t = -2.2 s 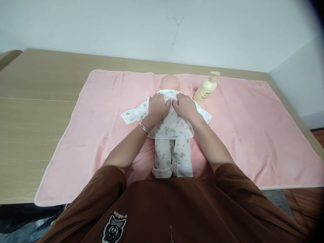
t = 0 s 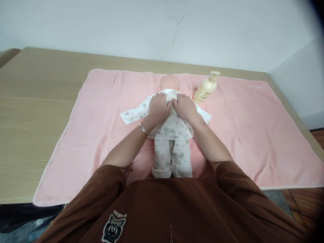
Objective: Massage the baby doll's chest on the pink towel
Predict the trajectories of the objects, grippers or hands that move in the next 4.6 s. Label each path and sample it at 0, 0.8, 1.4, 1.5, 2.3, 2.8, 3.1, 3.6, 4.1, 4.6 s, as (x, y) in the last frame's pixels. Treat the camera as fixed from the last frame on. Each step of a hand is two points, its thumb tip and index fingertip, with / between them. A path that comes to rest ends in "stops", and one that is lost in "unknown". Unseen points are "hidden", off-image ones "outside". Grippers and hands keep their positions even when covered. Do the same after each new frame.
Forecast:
left hand: (169, 101)/(168, 100) (169, 100)/(168, 98) (168, 100)/(167, 96) (168, 100)/(167, 96) (165, 97)/(162, 89) (160, 97)/(159, 88) (161, 97)/(160, 90) (179, 74)/(188, 73) (193, 60)/(207, 67) (159, 68)/(173, 72)
right hand: (174, 99)/(175, 100) (174, 100)/(177, 103) (174, 100)/(175, 99) (174, 100)/(175, 98) (176, 100)/(180, 92) (169, 103)/(168, 91) (168, 102)/(167, 93) (209, 80)/(216, 59) (207, 85)/(206, 71) (204, 84)/(206, 70)

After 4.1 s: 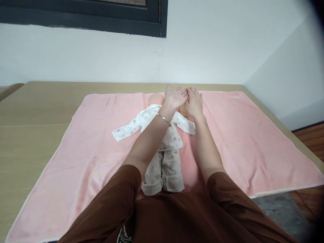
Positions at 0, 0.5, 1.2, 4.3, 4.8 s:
left hand: (174, 81)/(186, 85) (143, 91)/(156, 92) (136, 95)/(153, 92) unknown

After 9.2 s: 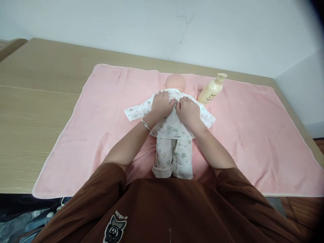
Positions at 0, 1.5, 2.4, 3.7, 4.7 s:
right hand: (178, 102)/(178, 104) (175, 100)/(179, 91) (178, 102)/(178, 96) (179, 101)/(178, 101) (178, 100)/(182, 91)

